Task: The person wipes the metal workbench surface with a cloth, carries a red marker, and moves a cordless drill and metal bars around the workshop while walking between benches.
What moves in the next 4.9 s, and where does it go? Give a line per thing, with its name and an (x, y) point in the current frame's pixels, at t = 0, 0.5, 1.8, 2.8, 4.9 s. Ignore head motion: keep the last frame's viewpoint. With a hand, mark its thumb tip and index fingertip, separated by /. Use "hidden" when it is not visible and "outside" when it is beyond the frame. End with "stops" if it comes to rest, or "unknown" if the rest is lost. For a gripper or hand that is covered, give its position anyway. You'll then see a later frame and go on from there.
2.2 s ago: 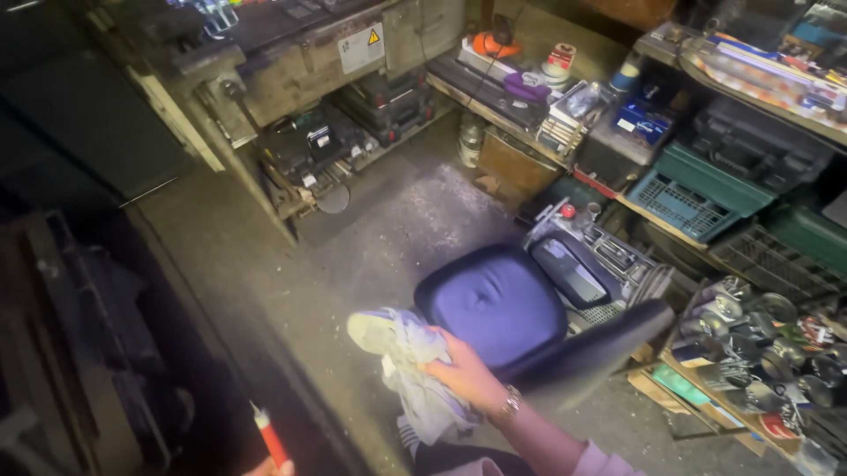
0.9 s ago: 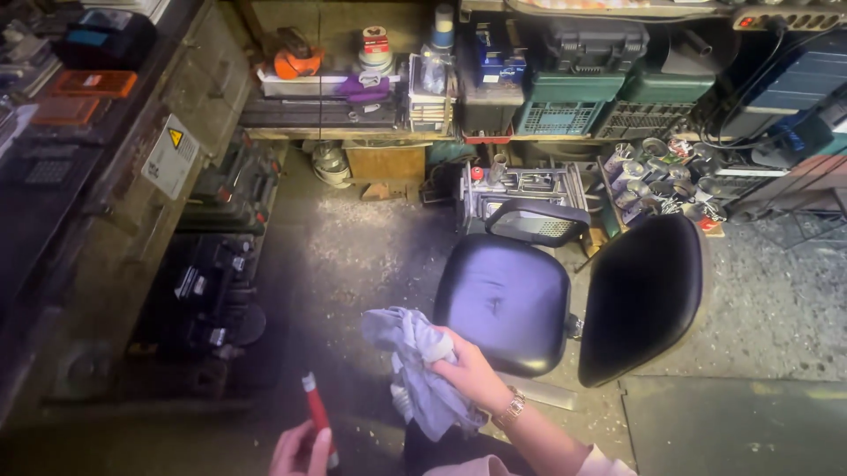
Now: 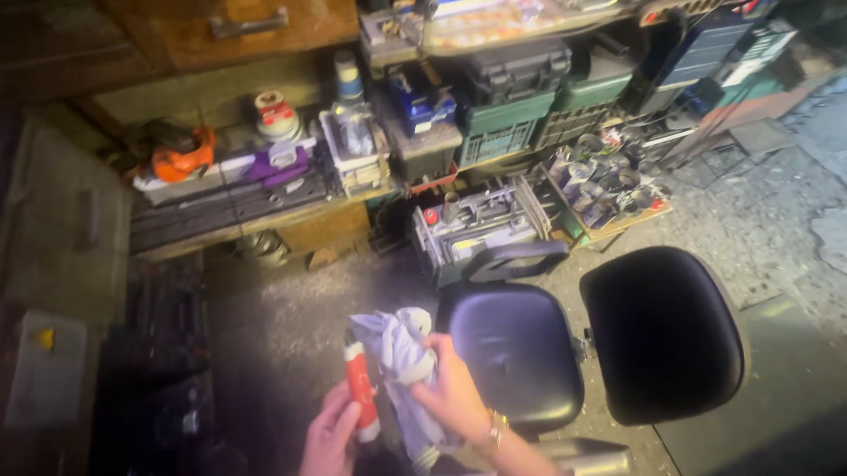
pale blue-grey cloth: (408, 373) (325, 248) (244, 182) (77, 381) hidden
red marker-like tool: (360, 389) (301, 267) (296, 56) outside hidden
left hand: (357, 405)/(366, 385) (296, 278)/(321, 273) (237, 180)/(233, 177) (41, 389)/(62, 377) unknown
right hand: (413, 383)/(418, 344) (302, 319)/(317, 273) (324, 70)/(324, 73) outside unknown

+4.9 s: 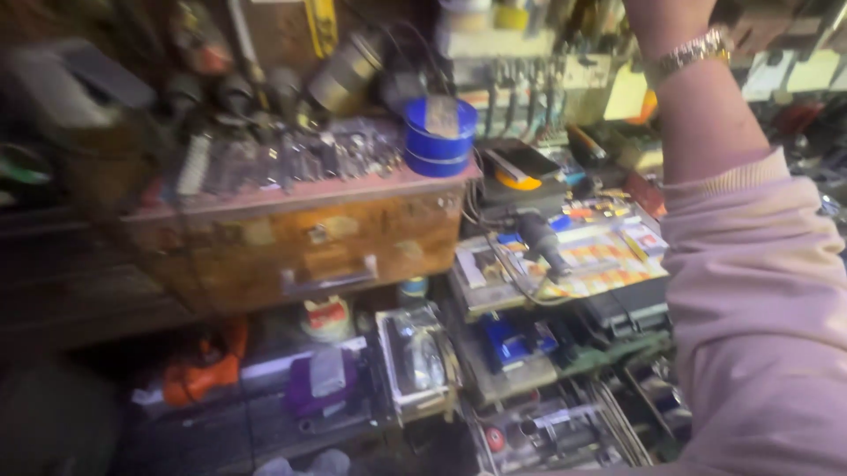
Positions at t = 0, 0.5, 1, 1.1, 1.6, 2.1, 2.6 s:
pale blue-grey cloth: hidden hidden outside (360, 465) (396, 447) (410, 436) (439, 440)

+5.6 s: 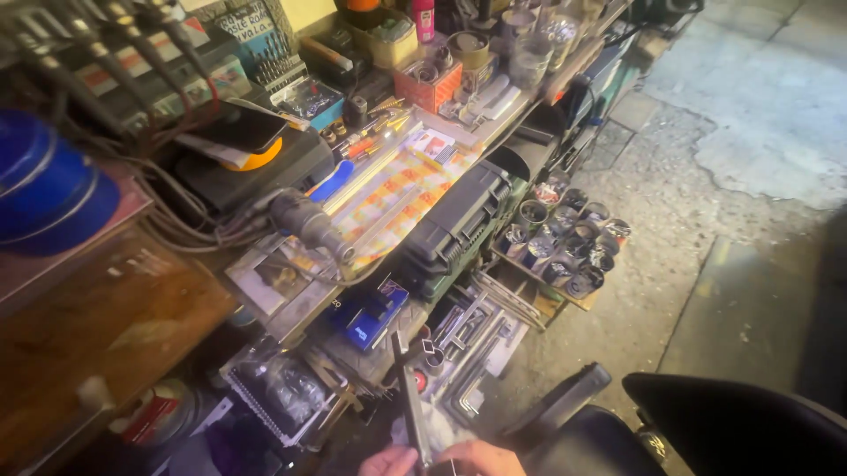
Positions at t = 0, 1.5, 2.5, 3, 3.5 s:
pale blue-grey cloth: (434, 434) outside outside stops
flat metal bar: (412, 399) (375, 320) (369, 298) (373, 294) (376, 294)
left hand: (412, 453)/(419, 454) outside outside outside outside
right hand: outside/(438, 468) (396, 323)/(394, 318) (364, 311)/(399, 309) (370, 310)/(400, 314) (363, 304)/(402, 318)

